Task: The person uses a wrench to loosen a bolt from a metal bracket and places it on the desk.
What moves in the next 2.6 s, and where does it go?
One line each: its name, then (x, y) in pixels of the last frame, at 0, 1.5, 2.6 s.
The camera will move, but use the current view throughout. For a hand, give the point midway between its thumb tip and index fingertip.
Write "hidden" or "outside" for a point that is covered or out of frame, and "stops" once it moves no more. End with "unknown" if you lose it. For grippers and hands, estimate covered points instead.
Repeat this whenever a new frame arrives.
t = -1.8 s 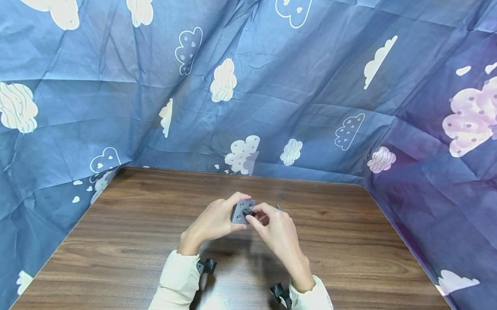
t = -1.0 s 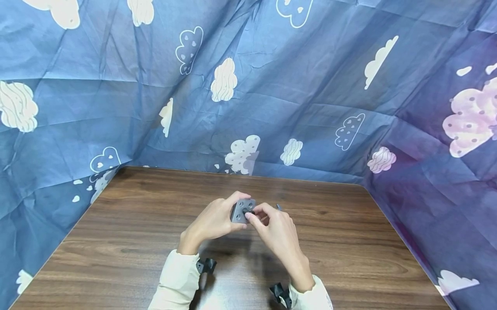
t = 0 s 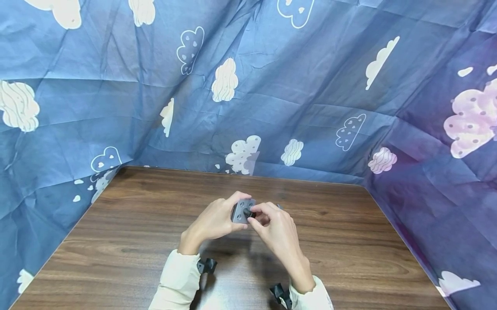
gray metal bracket: (242, 211) (242, 210) (238, 232)
black bolt: (250, 214) (250, 214) (255, 232)
left hand: (257, 212) (257, 212) (250, 231)
right hand: (258, 215) (258, 216) (265, 225)

